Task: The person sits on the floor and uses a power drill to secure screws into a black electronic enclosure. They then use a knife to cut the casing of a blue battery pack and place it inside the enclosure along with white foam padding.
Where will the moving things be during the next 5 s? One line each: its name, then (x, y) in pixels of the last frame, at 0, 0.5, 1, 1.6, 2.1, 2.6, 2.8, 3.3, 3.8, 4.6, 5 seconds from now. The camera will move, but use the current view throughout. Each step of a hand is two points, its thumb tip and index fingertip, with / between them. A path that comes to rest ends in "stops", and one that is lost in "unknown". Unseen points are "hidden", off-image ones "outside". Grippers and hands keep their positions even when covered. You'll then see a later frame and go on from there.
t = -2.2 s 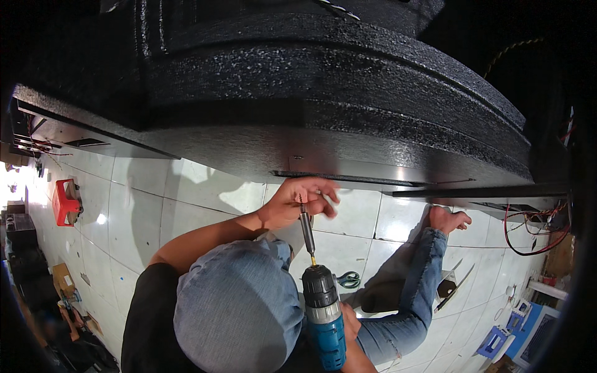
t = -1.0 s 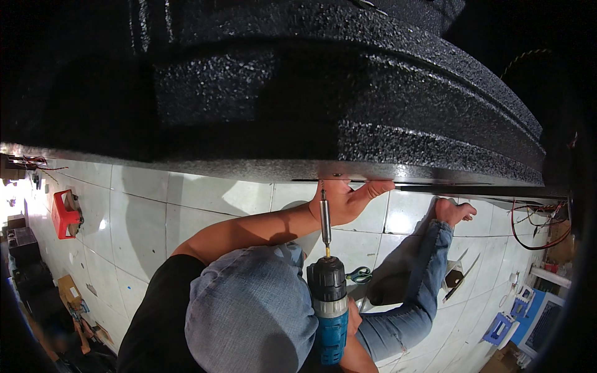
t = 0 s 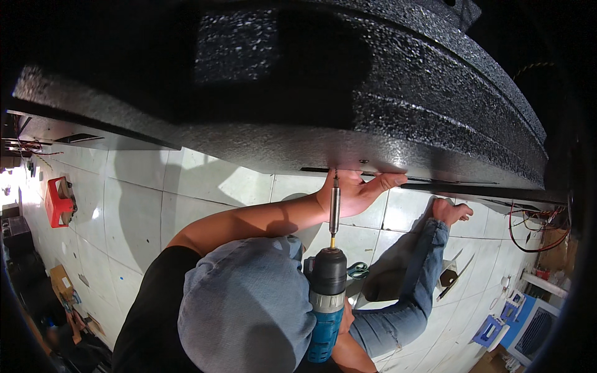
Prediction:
teal cordless drill: (326, 302) (326, 300) (325, 297) (324, 292) (322, 298) (461, 314) (441, 324) (401, 332) stops
left hand: (401, 183)/(397, 173) (399, 179)/(398, 169) (398, 179)/(398, 171) (398, 178)/(397, 169) (375, 165)/(372, 156) (340, 130)/(340, 138) (344, 134)/(342, 145) (344, 127)/(344, 135) (357, 136)/(351, 149) (338, 130)/(338, 138) (339, 179)/(345, 180)
right hand: (307, 301)/(328, 287) (305, 298)/(317, 287) (301, 300)/(314, 286) (302, 292)/(313, 280) (316, 296)/(334, 270) (437, 310)/(458, 314) (437, 317)/(442, 319) (415, 321)/(424, 324) (379, 269)/(387, 260) (378, 274)/(382, 261) (351, 267)/(352, 261)

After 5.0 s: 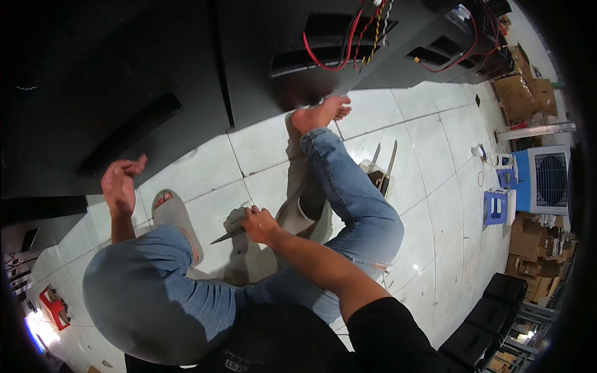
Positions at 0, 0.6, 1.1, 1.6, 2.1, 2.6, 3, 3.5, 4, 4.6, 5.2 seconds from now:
teal cordless drill: (364, 269) (364, 269) (364, 269) (364, 269) (364, 269) (364, 269) (364, 269) (364, 269) (396, 272) (424, 248) (419, 255)
green-handled scissors: (238, 231) (436, 196) (438, 220) (438, 220) (438, 220) (438, 220) (438, 220) (438, 220) (438, 220) hidden hidden
gray slide sandal: (303, 207) (303, 207) (303, 207) (310, 210) (333, 213) (377, 156) (414, 152) hidden hidden (411, 153) (411, 153)
left hand: (117, 164)/(129, 161) (150, 213)/(163, 214) (163, 193)/(177, 206) (197, 181)/(209, 192) (217, 182)/(230, 190) (189, 184)/(205, 188) (188, 173)/(205, 177) (185, 161)/(203, 167) (191, 146)/(208, 154) (206, 173)/(221, 175) (286, 142)/(286, 143)
right hand: (248, 229)/(248, 223) (423, 185)/(421, 194) (366, 214)/(363, 209) (344, 105)/(347, 102) (361, 106)/(366, 106) (391, 187)/(389, 182) (407, 179)/(410, 169) (381, 240)/(387, 243) (382, 268)/(386, 270) (411, 260)/(415, 249) (408, 267)/(411, 253)

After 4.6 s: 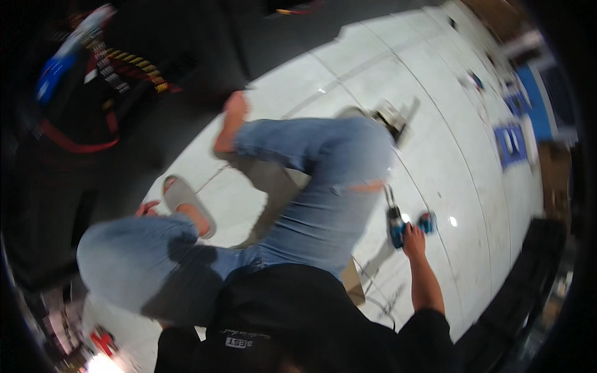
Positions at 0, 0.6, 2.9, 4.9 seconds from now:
teal cordless drill: (407, 227) (398, 237) hidden hidden
long knife with black handle: (408, 121) (408, 121) (426, 113) (164, 54)
blue battery pack with red and black leads: (54, 76) hidden (51, 74) (37, 72)
left hand: (141, 219)/(154, 216) (173, 178)/(182, 175) (65, 72)/(45, 68) unknown
right hand: (407, 238)/(409, 223) (407, 245)/(408, 227) (411, 127)/(424, 126) (133, 78)/(141, 66)

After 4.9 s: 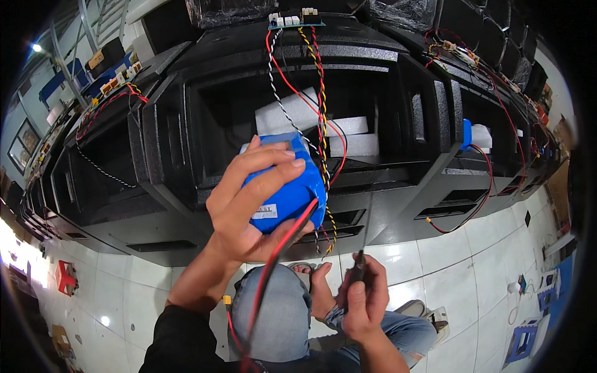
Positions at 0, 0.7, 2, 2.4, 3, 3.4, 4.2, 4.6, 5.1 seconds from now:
long knife with black handle: (364, 247) (351, 249) (285, 190) (279, 183) (279, 197) (298, 186) (348, 210) (387, 209) (396, 203)
blue battery pack with red and black leads: (285, 185) (279, 173) (278, 177) (279, 174) (282, 176) (285, 173) (284, 165) (282, 161) (278, 164)
left hand: (318, 224)/(295, 163) (312, 195)/(236, 116) (313, 209)/(224, 128) (316, 208)/(224, 130) (313, 217)/(265, 144) (324, 193)/(280, 136) (338, 217)/(294, 153) (339, 222)/(293, 148) (331, 217)/(276, 138)
right hand: (356, 284)/(354, 258) (377, 294)/(396, 265) (337, 250)/(354, 208) (338, 240)/(352, 196) (361, 228)/(365, 185) (382, 209)/(383, 169) (373, 211)/(395, 168) (387, 206)/(415, 157) (397, 191)/(415, 141)

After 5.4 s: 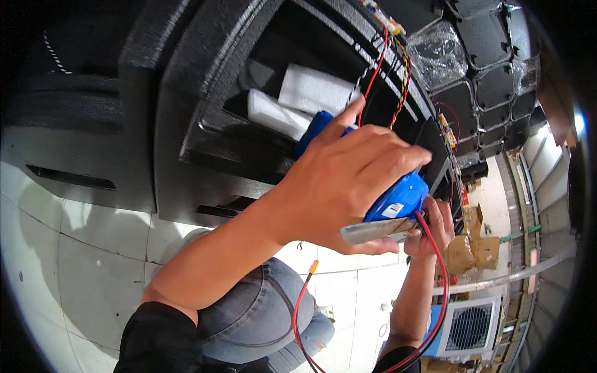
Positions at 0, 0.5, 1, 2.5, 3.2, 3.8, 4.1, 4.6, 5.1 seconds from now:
long knife with black handle: (387, 228) (384, 238) (392, 252) (418, 304) (305, 368) outside (283, 368) outside (250, 369)
blue battery pack with red and black leads: (378, 182) (374, 192) (364, 202) (341, 340) outside outside outside outside outside
left hand: (394, 245)/(422, 160) (368, 236)/(404, 170) (350, 247)/(390, 192) (342, 366)/(351, 320) outside outside outside/(241, 371) outside outside/(260, 365)
right hand: (408, 225)/(425, 192) (395, 244)/(414, 219) (371, 283)/(367, 268) (358, 347)/(354, 343) outside outside outside outside outside/(284, 368)

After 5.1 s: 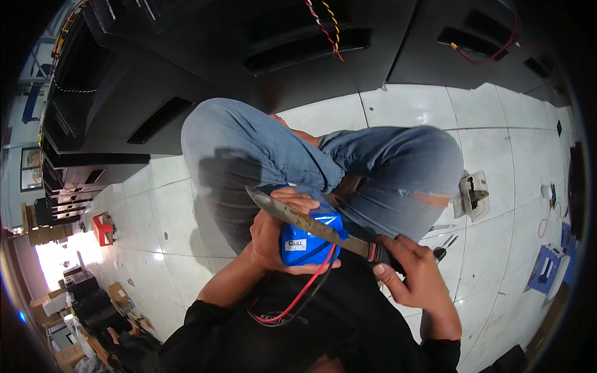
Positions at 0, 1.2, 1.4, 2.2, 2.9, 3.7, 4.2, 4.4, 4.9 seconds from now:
long knife with black handle: (328, 233) (316, 204) (313, 195) (311, 176) (349, 113) (443, 112) (439, 136) (366, 164) (325, 176)
blue battery pack with red and black leads: (310, 238) (290, 213) (288, 203) (280, 187) (288, 180) (264, 183) (295, 164) (285, 153) (288, 152)
left hand: (336, 261)/(308, 207) (316, 234)/(279, 178) (322, 228)/(273, 172) (313, 214)/(264, 149) (303, 214)/(292, 152) (264, 208)/(277, 171) (300, 173)/(301, 144) (303, 170)/(286, 138) (293, 181)/(293, 134)
right hand: (377, 266)/(382, 239) (369, 241)/(382, 214) (370, 233)/(383, 205) (365, 212)/(378, 183) (329, 163)/(327, 161) (404, 125)/(403, 119) (422, 159)/(411, 165) (371, 197)/(366, 203) (353, 185)/(356, 182)

